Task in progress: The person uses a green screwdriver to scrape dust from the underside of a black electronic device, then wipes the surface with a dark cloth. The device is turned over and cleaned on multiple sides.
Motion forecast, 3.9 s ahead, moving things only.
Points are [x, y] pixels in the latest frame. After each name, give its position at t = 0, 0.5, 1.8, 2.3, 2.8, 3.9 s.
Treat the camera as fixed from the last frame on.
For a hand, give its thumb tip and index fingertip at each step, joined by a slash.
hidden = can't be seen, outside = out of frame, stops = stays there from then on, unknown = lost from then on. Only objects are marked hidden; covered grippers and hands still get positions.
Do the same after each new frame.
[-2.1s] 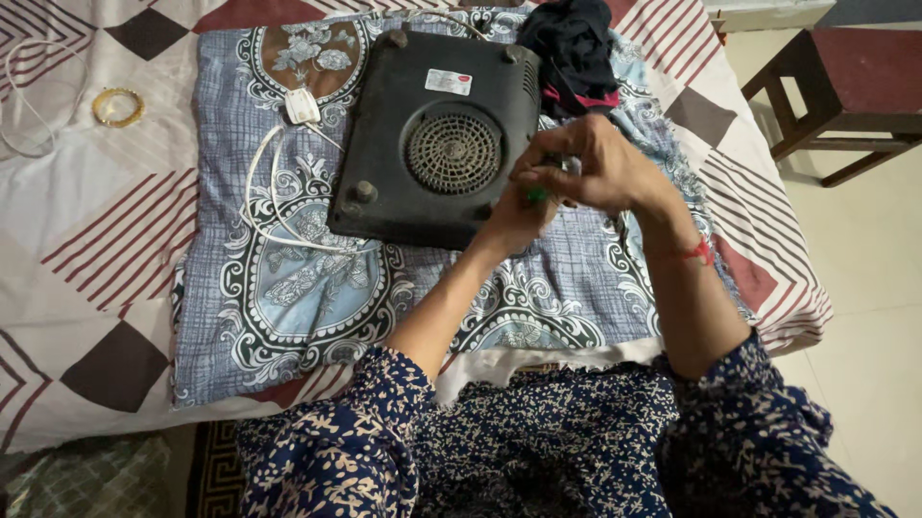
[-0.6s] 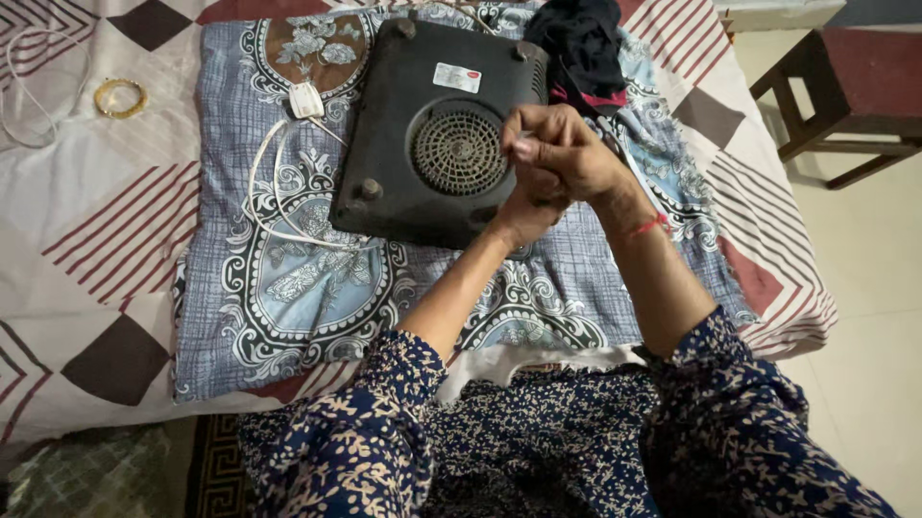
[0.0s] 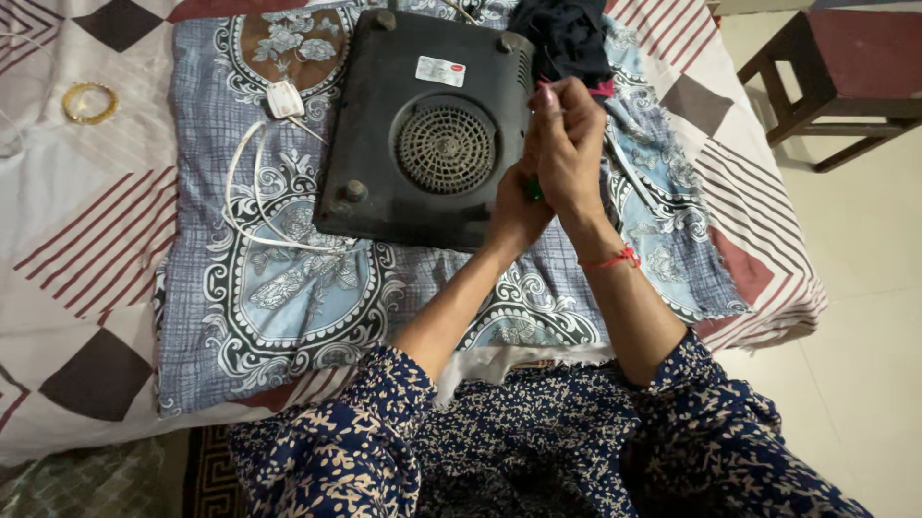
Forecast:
black induction cooktop: [428, 129] [428, 129] [428, 129] [428, 129] [428, 129] [434, 152]
green screwdriver: [533, 189] [561, 191] [532, 205] [535, 205] [544, 202] [548, 231]
left hand: [563, 189]/[556, 180] [581, 213]/[563, 199] [512, 265]/[485, 177] [510, 267]/[482, 176] [510, 264]/[484, 173] [365, 157]/[333, 168]
right hand: [550, 87]/[539, 106] [602, 93]/[590, 115] [543, 156]/[537, 195] [569, 135]/[543, 176] [596, 117]/[561, 155] [529, 234]/[534, 222]

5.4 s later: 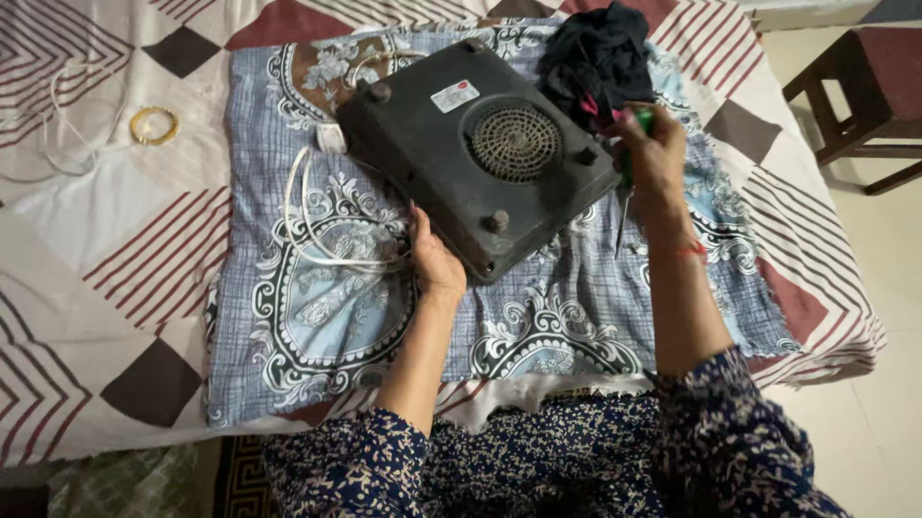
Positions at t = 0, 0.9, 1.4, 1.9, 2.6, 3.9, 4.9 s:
green screwdriver: [630, 173] [483, 249] [481, 254] [438, 269] [458, 241] [431, 260] [436, 245]
left hand: [416, 210]/[431, 189] [432, 227]/[422, 225] [429, 229]/[420, 226] [438, 229]/[426, 220] [429, 233]/[423, 229] stops
right hand: [624, 110]/[621, 111] [499, 183]/[505, 218] [508, 207]/[508, 216] [434, 221]/[436, 231] [485, 201]/[478, 214] [417, 202]/[395, 205] [436, 166]/[425, 171]

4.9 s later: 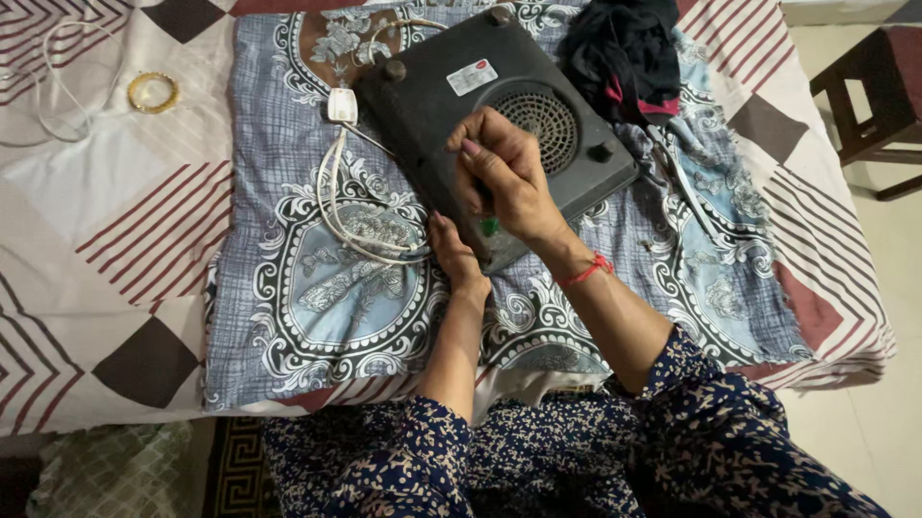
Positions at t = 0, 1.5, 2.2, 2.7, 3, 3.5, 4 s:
black induction cooktop: [497, 135] [502, 136] [522, 195] [489, 165] [466, 176] [461, 173] [458, 173]
green screwdriver: [490, 224] [623, 243] [631, 235] [640, 227] [640, 227] [640, 227] [626, 222]
left hand: [438, 218]/[433, 210] [513, 213]/[444, 188] [417, 249]/[417, 209] [258, 129]/[356, 114] [333, 268]/[373, 207] [447, 254]/[457, 233] [462, 233]/[451, 217]
right hand: [464, 143]/[451, 149] [654, 201]/[654, 194] [615, 178]/[595, 189] [566, 233]/[565, 243] [504, 236]/[513, 234] [587, 219]/[588, 227] [634, 202]/[639, 200]

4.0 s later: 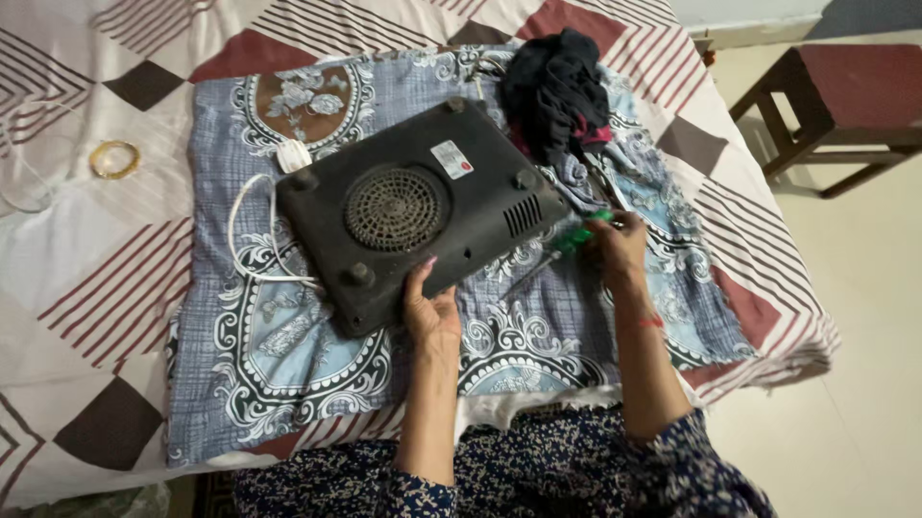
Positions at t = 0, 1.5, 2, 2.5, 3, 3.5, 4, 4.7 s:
green screwdriver: [568, 242] [422, 223] [420, 228] [425, 239] [390, 258] [403, 242] [421, 251] [399, 263]
right hand: [589, 219]/[595, 217] [480, 200]/[486, 165] [475, 215]/[481, 188] [465, 210]/[490, 177] [454, 215]/[435, 191] [461, 221]/[465, 197] [446, 206]/[471, 179] [467, 224]/[469, 198]

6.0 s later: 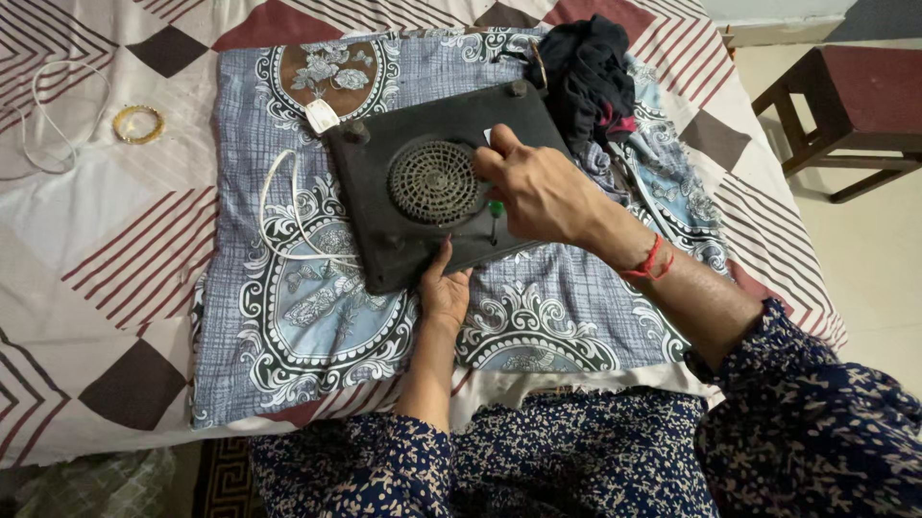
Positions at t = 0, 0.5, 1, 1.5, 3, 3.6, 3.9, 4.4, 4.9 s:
black induction cooktop: [451, 184] [452, 187] [451, 187] [452, 190] [466, 194] [488, 172] [499, 162] [492, 177] [482, 174]
green screwdriver: [496, 209] [501, 211] [502, 220] [519, 208] [647, 272] [647, 272] [647, 272] [647, 272] [630, 273]
left hand: [448, 248]/[450, 231] [448, 249]/[448, 232] [448, 248]/[451, 231] [448, 251]/[449, 234] [445, 228]/[438, 223] [391, 143]/[401, 133] [422, 142]/[426, 128] [446, 228]/[452, 208] [408, 236]/[433, 218]
right hand: [493, 197]/[497, 177] [491, 198]/[503, 165] [483, 196]/[513, 157] [496, 181]/[550, 168] [627, 180]/[595, 204] [563, 272]/[553, 249] [537, 245]/[535, 225] [528, 264]/[521, 255] [651, 265]/[642, 249]

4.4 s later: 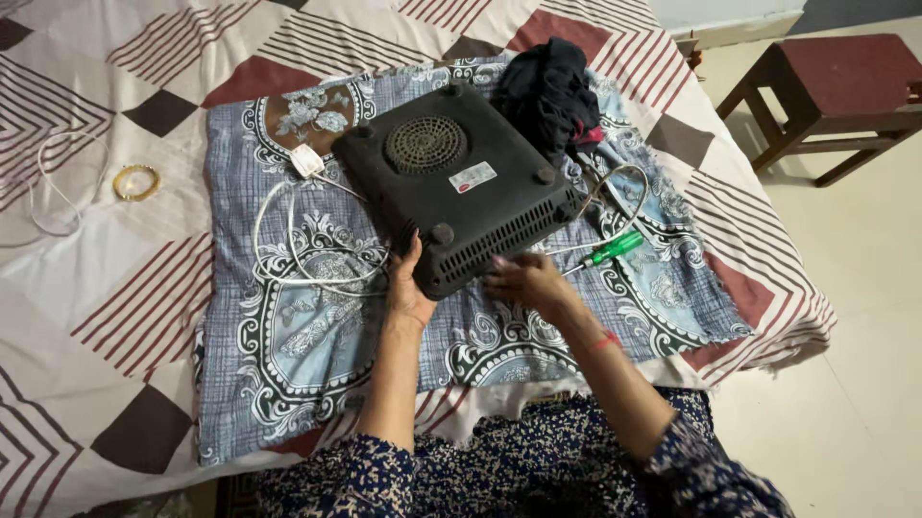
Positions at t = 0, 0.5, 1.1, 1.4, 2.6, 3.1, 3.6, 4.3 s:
green screwdriver: [601, 255] [589, 259] [439, 261] [377, 271] stops
left hand: [414, 237]/[421, 217] [382, 248]/[406, 229] [393, 248]/[396, 244] stops
right hand: [499, 263]/[493, 255] [621, 250]/[610, 236] [496, 220]/[490, 211] [430, 247]/[419, 229] [420, 263]/[414, 241] [409, 258]/[420, 219] [413, 255]/[407, 231] [411, 241]/[398, 220]

